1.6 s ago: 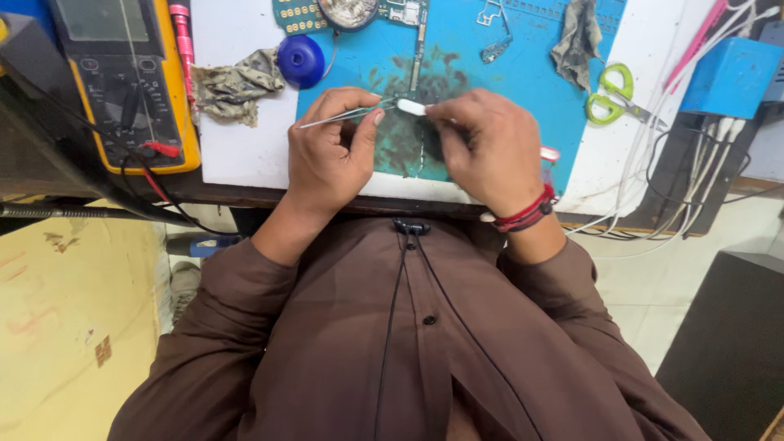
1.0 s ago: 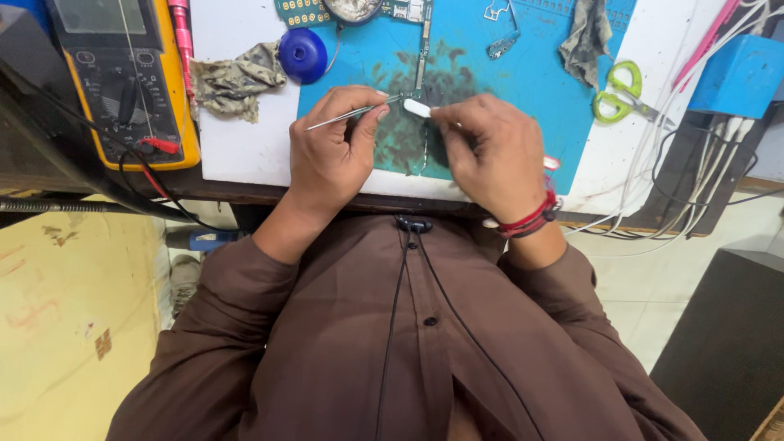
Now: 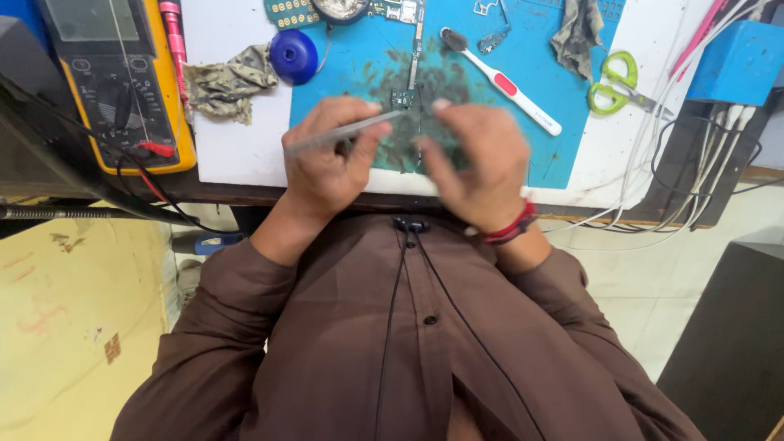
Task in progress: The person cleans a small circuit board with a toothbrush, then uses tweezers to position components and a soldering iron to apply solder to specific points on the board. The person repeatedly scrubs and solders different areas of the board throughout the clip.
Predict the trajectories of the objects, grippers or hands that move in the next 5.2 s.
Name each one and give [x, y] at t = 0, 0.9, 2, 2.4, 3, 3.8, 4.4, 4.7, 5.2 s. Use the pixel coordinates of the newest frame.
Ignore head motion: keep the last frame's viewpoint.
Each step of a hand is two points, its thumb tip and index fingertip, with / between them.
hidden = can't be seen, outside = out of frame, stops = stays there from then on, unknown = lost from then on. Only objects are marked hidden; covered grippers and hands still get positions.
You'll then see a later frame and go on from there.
metal tweezers: [345, 130] [499, 142] [470, 122] stops
left hand: [385, 123]/[370, 107] [411, 161]/[395, 149] [409, 142]/[389, 114] [408, 141]/[389, 113] stops
right hand: [421, 137]/[436, 104] [469, 138]/[457, 140] [431, 105]/[437, 87] [421, 106]/[429, 99] [421, 105]/[427, 100] [421, 104]/[427, 98] [421, 105]/[427, 100] stops

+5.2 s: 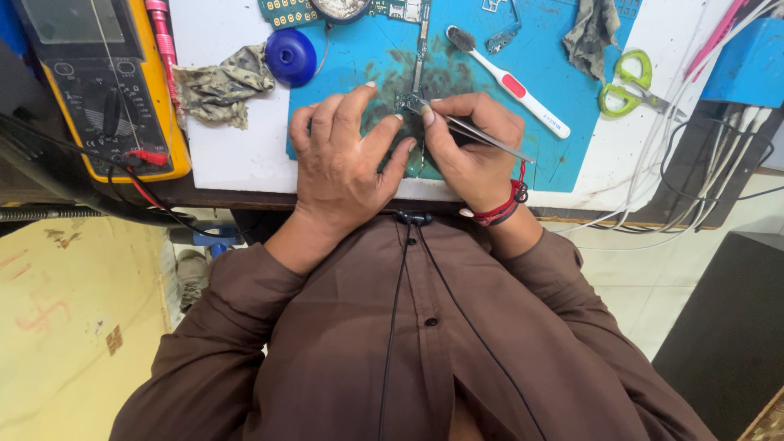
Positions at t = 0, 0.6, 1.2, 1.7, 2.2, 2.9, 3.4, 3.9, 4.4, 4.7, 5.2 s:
white and red toothbrush: [508, 82] [508, 82] [508, 82] [508, 82] [508, 82] [508, 82] [508, 82] [503, 83] [492, 127] [473, 140] [467, 135]
metal tweezers: [474, 130] [474, 127] [470, 130] [623, 61] [587, 54] [552, 63] [446, 156] [376, 31] [370, 41] stops
small narrow circuit board: [421, 48] [421, 48] [421, 48] [421, 48] [416, 66] [420, 79] [420, 79] [421, 74] [413, 72] stops
stained grey rag: [590, 37] [590, 37] [590, 37] [590, 37] [589, 62] [535, 91] [561, 92] stops
left hand: [411, 142]/[392, 118] [411, 142]/[392, 118] [412, 142]/[393, 118] [406, 148]/[384, 116] [403, 139]/[394, 118] [448, 195]/[451, 149] [436, 173]/[448, 136] [405, 57]/[402, 46] [410, 64]/[399, 53] stops
right hand: [431, 109]/[438, 107] [432, 105]/[438, 103] [427, 108]/[435, 101] [571, 65]/[576, 106] [576, 79]/[618, 64] [554, 77]/[551, 75] [458, 158]/[459, 151] [498, 88]/[513, 78] [479, 132]/[481, 116] [459, 142]/[454, 133] [454, 143]/[447, 138]

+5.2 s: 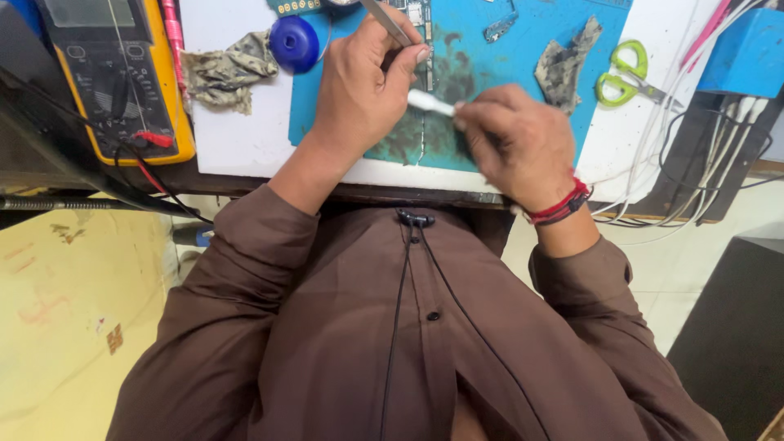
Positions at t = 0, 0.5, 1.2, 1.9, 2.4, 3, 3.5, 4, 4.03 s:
white and red toothbrush: [480, 120] [482, 126] [484, 144] [484, 141] [492, 146] [494, 123] [510, 110] [490, 116] [504, 111]
metal tweezers: [390, 25] [387, 19] [393, 20] [394, 22] [387, 44] [397, 44] stops
left hand: [423, 47]/[413, 38] [427, 43]/[412, 34] [427, 43]/[416, 37] [426, 46]/[415, 41] [419, 73]/[413, 73] stops
right hand: [468, 127]/[461, 121] [466, 130]/[466, 121] [470, 131]/[464, 122] [463, 149]/[463, 141] [473, 146]/[473, 138] [475, 125]/[460, 116] stops

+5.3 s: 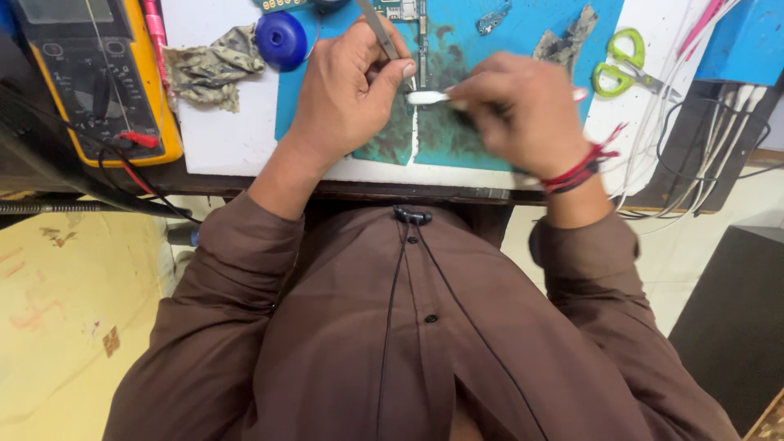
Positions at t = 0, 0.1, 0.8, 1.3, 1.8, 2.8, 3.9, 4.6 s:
white and red toothbrush: [492, 96] [473, 106] [499, 100] [475, 105] [485, 130] [454, 95] [509, 94] [492, 111]
metal tweezers: [383, 37] [381, 38] [384, 36] [384, 34] [371, 29] [255, 76] [337, 101] [347, 94]
small narrow circuit board: [423, 44] [423, 44] [423, 44] [423, 44] [423, 44] [411, 58] [431, 113] [417, 107]
left hand: [405, 64]/[395, 62] [409, 60]/[398, 52] [410, 60]/[399, 53] [410, 59]/[397, 49] [404, 53]/[393, 43] [303, 75]/[289, 61] [379, 92]/[360, 91] [392, 90]/[379, 91]
right hand: [461, 107]/[448, 102] [463, 111]/[448, 107] [461, 103]/[449, 100] [456, 105]/[444, 100] [453, 133]/[457, 118] [420, 114]/[410, 91] [477, 100]/[492, 73] [467, 102]/[473, 71]

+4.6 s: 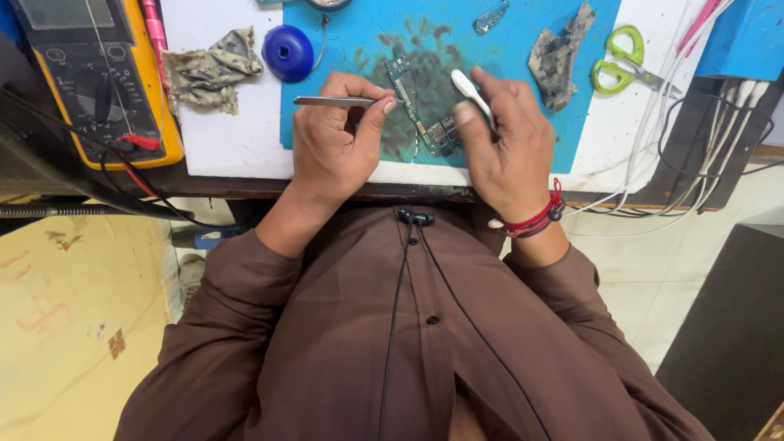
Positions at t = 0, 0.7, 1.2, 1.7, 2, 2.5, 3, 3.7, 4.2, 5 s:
white and red toothbrush: [491, 118] [467, 107] [473, 112] [457, 98] [459, 99] [454, 95] [478, 104] [448, 86] [472, 113] [452, 69]
metal tweezers: [345, 102] [334, 94] [338, 87] [332, 90] [334, 89] [333, 95] [340, 93] [332, 95] [339, 97] [335, 88]
small narrow circuit board: [415, 118] [411, 100] stops
left hand: [390, 97]/[377, 98] [379, 87]/[365, 81] [379, 78]/[370, 79] stops
right hand: [466, 109]/[472, 78] [442, 91]/[434, 77] [435, 101]/[426, 88] [435, 93]/[423, 82] [432, 93]/[420, 85] [430, 86]/[419, 75] [430, 84]/[418, 75] [425, 78]/[414, 66] [427, 87]/[412, 70] [431, 63]/[422, 48]

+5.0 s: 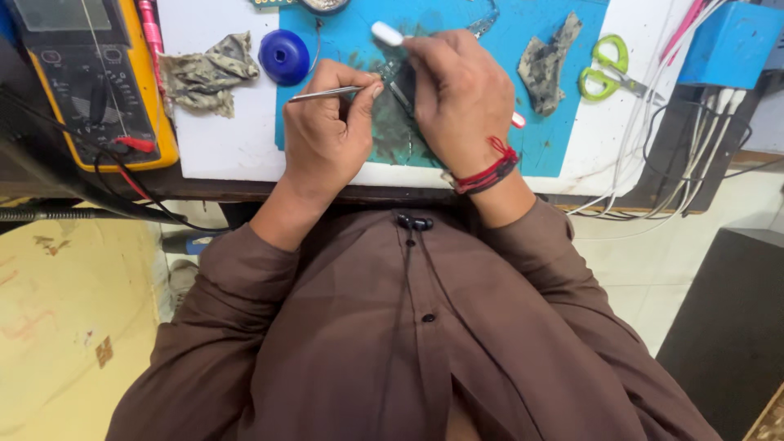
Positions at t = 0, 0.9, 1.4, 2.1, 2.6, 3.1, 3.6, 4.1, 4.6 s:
white and red toothbrush: [447, 75] [515, 43] stops
metal tweezers: [336, 92] [449, 180] [497, 163] [465, 113] [462, 109] [460, 112] [454, 113] stops
left hand: [377, 82]/[364, 85] [430, 207]/[413, 155] [428, 181]/[408, 170] [405, 134]/[393, 90] [412, 138]/[396, 94] [406, 133]/[391, 98] stops
right hand: [429, 68]/[420, 54] [417, 168]/[421, 136] [459, 175]/[450, 158] [428, 95]/[446, 84] [431, 94]/[440, 83] [426, 95]/[435, 87] stops

